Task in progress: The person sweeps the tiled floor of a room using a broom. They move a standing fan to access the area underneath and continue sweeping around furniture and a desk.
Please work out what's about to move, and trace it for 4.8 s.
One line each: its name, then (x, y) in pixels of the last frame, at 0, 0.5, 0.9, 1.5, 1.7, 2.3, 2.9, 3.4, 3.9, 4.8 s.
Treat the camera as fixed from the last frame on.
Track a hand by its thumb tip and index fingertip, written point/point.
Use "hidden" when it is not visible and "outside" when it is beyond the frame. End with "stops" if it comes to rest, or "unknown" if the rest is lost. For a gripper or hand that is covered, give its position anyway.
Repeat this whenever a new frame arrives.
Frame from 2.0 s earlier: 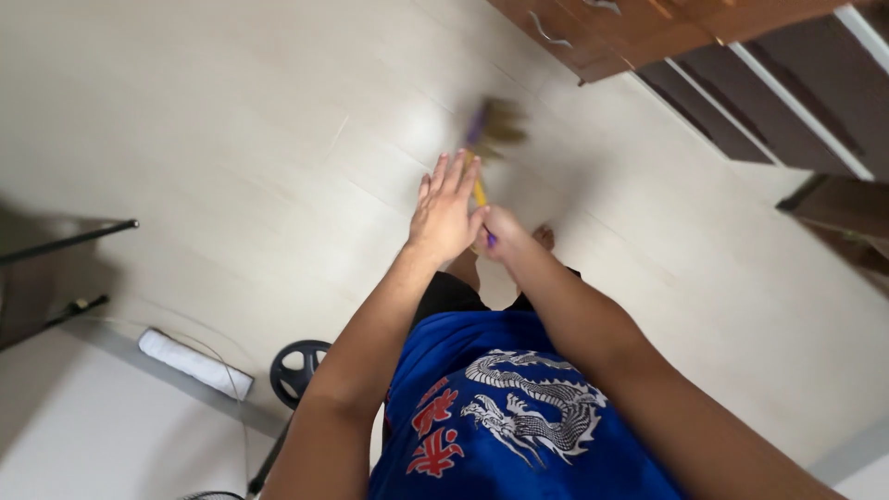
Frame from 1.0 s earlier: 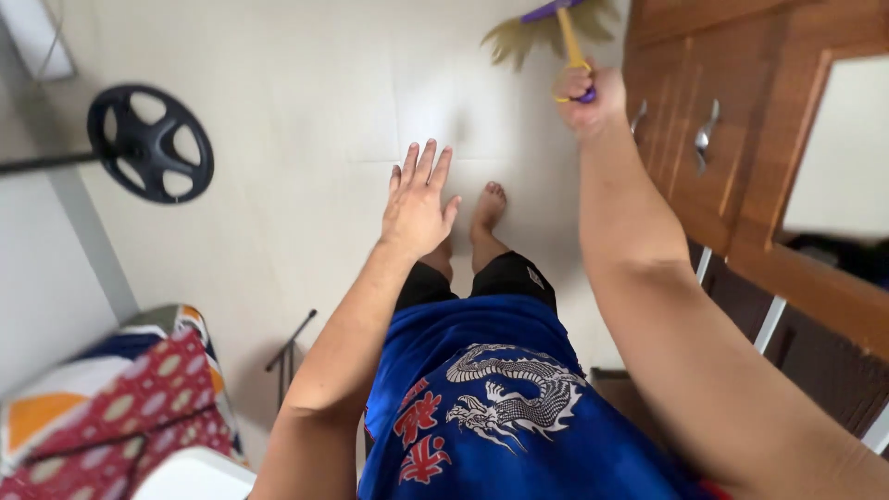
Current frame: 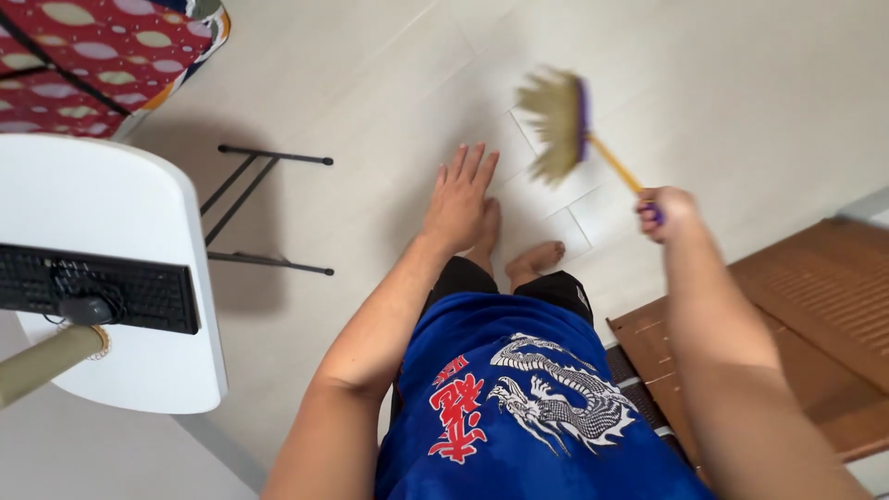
broom with yellow handle and purple head: (594, 143) (541, 149) (484, 64) outside outside outside outside outside outside outside
left hand: (491, 204)/(495, 151) (483, 171)/(478, 114) (557, 89)/(557, 21) outside outside outside outside outside outside outside
right hand: (646, 195)/(642, 195) (552, 256)/(555, 235) (556, 112)/(549, 110) (711, 49)/(707, 49) outside outside outside outside outside outside

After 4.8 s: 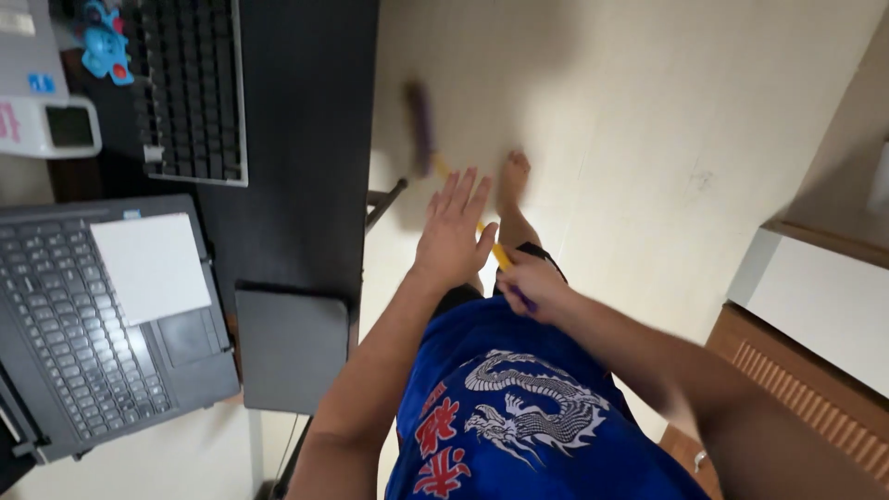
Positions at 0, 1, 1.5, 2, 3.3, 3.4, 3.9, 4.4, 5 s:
broom with yellow handle and purple head: (443, 169) (504, 36) outside outside (810, 20) (822, 63) outside (779, 127) (527, 211)
left hand: (492, 228)/(486, 178) (583, 46)/outside outside outside outside outside outside outside (822, 87)/(865, 105)
right hand: (505, 277)/(497, 251) (593, 173)/(579, 151) outside (658, 12)/(655, 16) (802, 88)/(797, 85) (797, 123)/(792, 117) (645, 80)/(638, 69) (710, 175)/(711, 178) (429, 163)/(433, 182)

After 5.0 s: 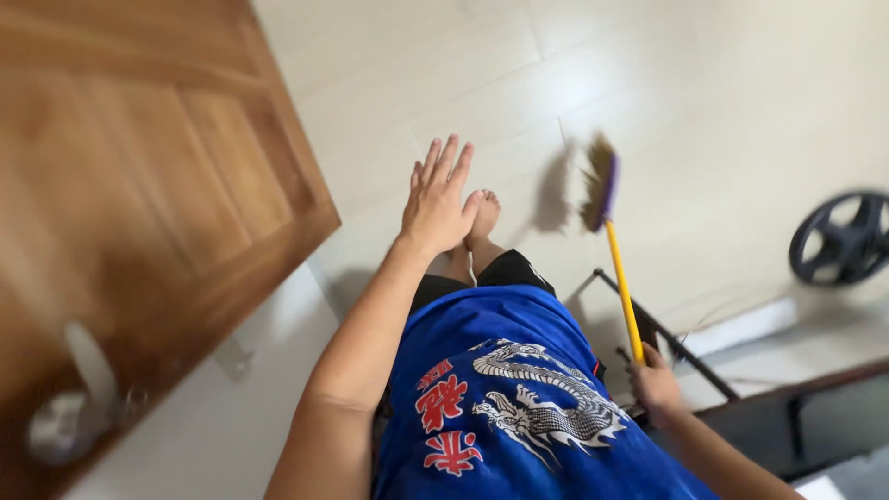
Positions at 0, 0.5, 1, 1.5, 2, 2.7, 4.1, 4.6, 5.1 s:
broom with yellow handle and purple head: (613, 239) (553, 148) (593, 138) (678, 86) outside outside (475, 12) outside (327, 50)
left hand: (480, 194)/(469, 146) (526, 176)/(526, 121) (517, 97)/(521, 34) (541, 48)/outside (588, 11)/outside outside outside (367, 12)/outside (310, 44)/outside
right hand: (626, 361)/(631, 340) (519, 184)/(517, 183) (591, 254)/(590, 237) (642, 106)/(651, 108) (624, 60)/(615, 56) outside (442, 57)/(444, 53) outside (427, 148)/(426, 131)

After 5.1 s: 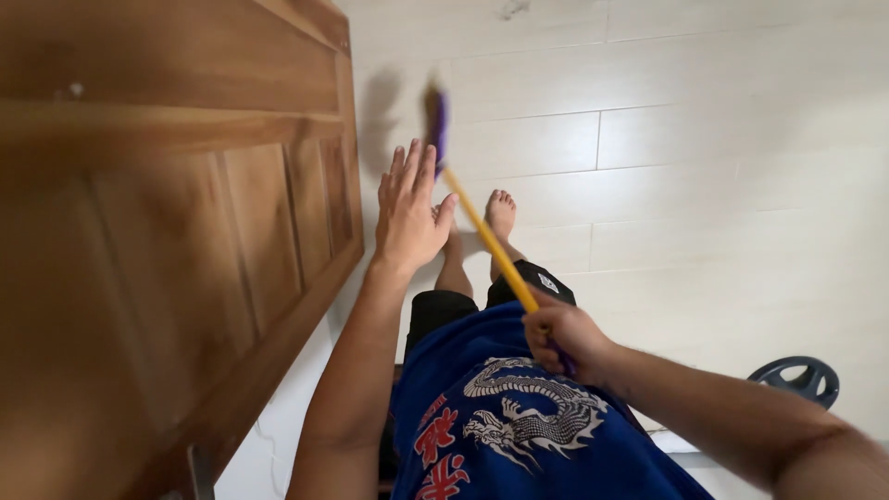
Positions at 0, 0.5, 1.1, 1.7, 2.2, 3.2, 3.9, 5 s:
broom with yellow handle and purple head: (458, 192) (407, 125) (490, 55) (434, 219) outside (383, 83) outside (457, 73)
left hand: (454, 197)/(430, 146) (412, 218)/(387, 181) (413, 203)/(385, 157) (396, 194)/(369, 148) (387, 148)/(363, 106) (368, 99)/(344, 41) (313, 40)/outside (371, 117)/(350, 63)
right hand: (530, 324)/(520, 285) (460, 119)/(461, 128) (537, 119)/(535, 126) (472, 223)/(473, 226) (453, 11)/(452, 15) (428, 182)/(437, 155) outside (499, 115)/(502, 126)

